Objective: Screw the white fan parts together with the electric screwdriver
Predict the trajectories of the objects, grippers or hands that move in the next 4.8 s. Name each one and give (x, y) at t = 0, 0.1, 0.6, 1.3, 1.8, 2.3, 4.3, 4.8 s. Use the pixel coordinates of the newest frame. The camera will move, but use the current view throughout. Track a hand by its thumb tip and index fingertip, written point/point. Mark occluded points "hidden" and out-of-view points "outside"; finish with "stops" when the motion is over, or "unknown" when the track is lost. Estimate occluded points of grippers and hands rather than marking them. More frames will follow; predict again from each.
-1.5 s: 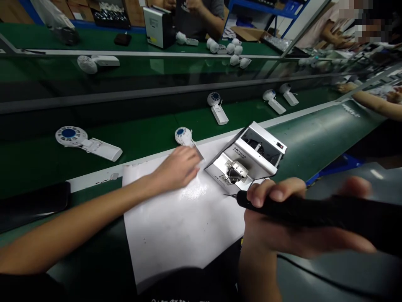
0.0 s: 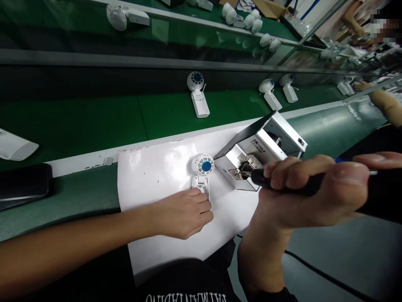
black electric screwdriver: (327, 183) (322, 181) (302, 173) (280, 163) (360, 174) (355, 191) (337, 175) (301, 161)
white handheld fan with blue center: (202, 177) (201, 177) (201, 176) (197, 173) (68, 114) hidden hidden hidden
white handheld fan with blue center: (198, 93) (198, 93) (198, 93) (198, 93) (198, 93) (179, 131) (202, 173) (202, 174)
left hand: (204, 223)/(200, 222) (205, 223)/(199, 222) (206, 222)/(201, 221) (202, 217)/(197, 216) (135, 127)/(122, 119) (186, 162)/(181, 164) (202, 215)/(198, 217) (202, 215)/(199, 216)

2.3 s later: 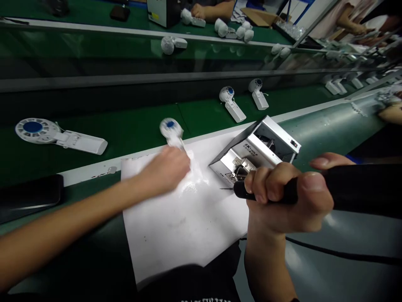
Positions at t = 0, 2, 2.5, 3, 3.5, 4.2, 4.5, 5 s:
black electric screwdriver: (333, 188) (322, 174) (287, 162) (252, 163) (219, 165) (252, 209) (278, 242) (282, 202)
white handheld fan with blue center: (175, 138) (200, 177) (200, 178) (199, 177) (182, 209) hidden (259, 271) (186, 166)
left hand: (185, 167)/(181, 169) (203, 219)/(199, 222) (203, 219)/(200, 220) (207, 220)/(202, 214) (172, 199)/(172, 182) (169, 202)/(199, 197) (199, 209)/(208, 187) (147, 152)/(156, 149)
right hand: (301, 169)/(314, 168) (287, 155)/(275, 185) (234, 152)/(246, 154) (220, 153)/(235, 155) (202, 178)/(207, 164) unknown

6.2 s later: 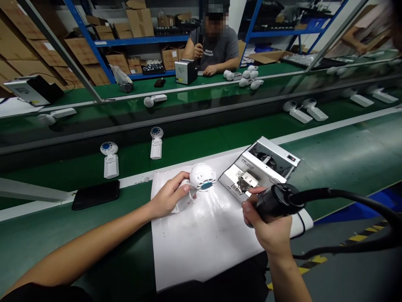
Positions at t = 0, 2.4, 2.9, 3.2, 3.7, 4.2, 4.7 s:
black electric screwdriver: (271, 204) hidden hidden hidden (265, 204) (247, 190) (256, 192)
white handheld fan with blue center: (195, 182) (241, 246) (239, 256) (241, 224) (227, 186) (218, 186) (199, 184)
left hand: (191, 184)/(195, 183) (225, 222)/(247, 219) (227, 224)/(245, 225) (234, 231)/(245, 201) (228, 204)/(231, 178) (220, 195)/(226, 173) (199, 167)/(202, 172)

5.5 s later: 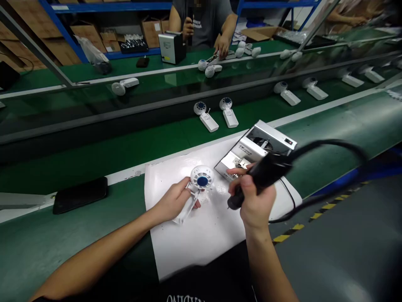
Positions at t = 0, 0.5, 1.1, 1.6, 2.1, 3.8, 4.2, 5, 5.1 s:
black electric screwdriver: (259, 178) (263, 177) (326, 203) hidden hidden hidden hidden (263, 171) (253, 160)
white handheld fan with blue center: (195, 190) (187, 181) (202, 182) (203, 187) (203, 182) (190, 140) (179, 134) stops
white handheld fan with blue center: (229, 112) (229, 112) (229, 112) (229, 112) (229, 112) (229, 112) (229, 112) (201, 175) (208, 182)
left hand: (193, 186)/(199, 190) (182, 204)/(186, 183) (209, 216)/(200, 205) (259, 149)/(257, 152) (206, 217)/(201, 208) (182, 153)/(183, 154) (145, 158)/(142, 152) (203, 209)/(204, 212) (214, 220)/(212, 219)
right hand: (242, 173)/(246, 170) (251, 172)/(253, 168) (358, 195)/(319, 182) unknown

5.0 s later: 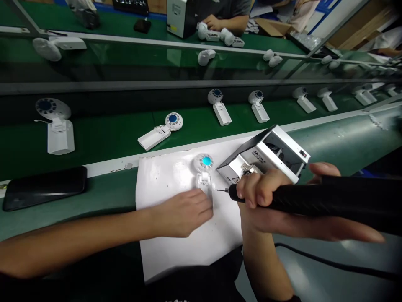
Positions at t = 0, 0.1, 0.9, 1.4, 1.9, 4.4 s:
black electric screwdriver: (320, 200) (305, 182) (251, 163) (343, 188) (278, 169) hidden
white handheld fan with blue center: (204, 176) (209, 183) (209, 181) (210, 182) (209, 183) (42, 141)
white handheld fan with blue center: (258, 106) (258, 106) (258, 106) (258, 106) (258, 106) (191, 176)
left hand: (201, 212)/(202, 215) (211, 224)/(209, 221) (211, 227)/(206, 225) (211, 226)/(205, 226) (211, 227)/(206, 225) (206, 217)/(205, 214)
right hand: (370, 234)/(308, 165) (331, 214)/(282, 160) (236, 183)/(229, 154) (342, 201)/(304, 162) (265, 180)/(249, 164) unknown

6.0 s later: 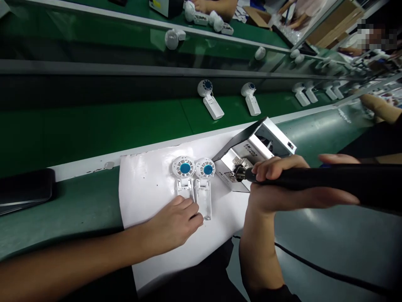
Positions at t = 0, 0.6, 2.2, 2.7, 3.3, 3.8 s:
black electric screwdriver: (330, 181) (271, 162) hidden (315, 211) (234, 158) (216, 157)
white handheld fan with blue center: (184, 180) (187, 181) (93, 125) stops
white handheld fan with blue center: (210, 98) (210, 98) (158, 100) (183, 173) (186, 184) (185, 188)
left hand: (199, 219)/(194, 223) (201, 220)/(196, 223) (170, 119)/(164, 120) (183, 213)/(184, 212) (193, 225)/(190, 221) (189, 224)/(186, 223)
right hand: (376, 198)/(322, 158) (251, 187)/(228, 150) unknown

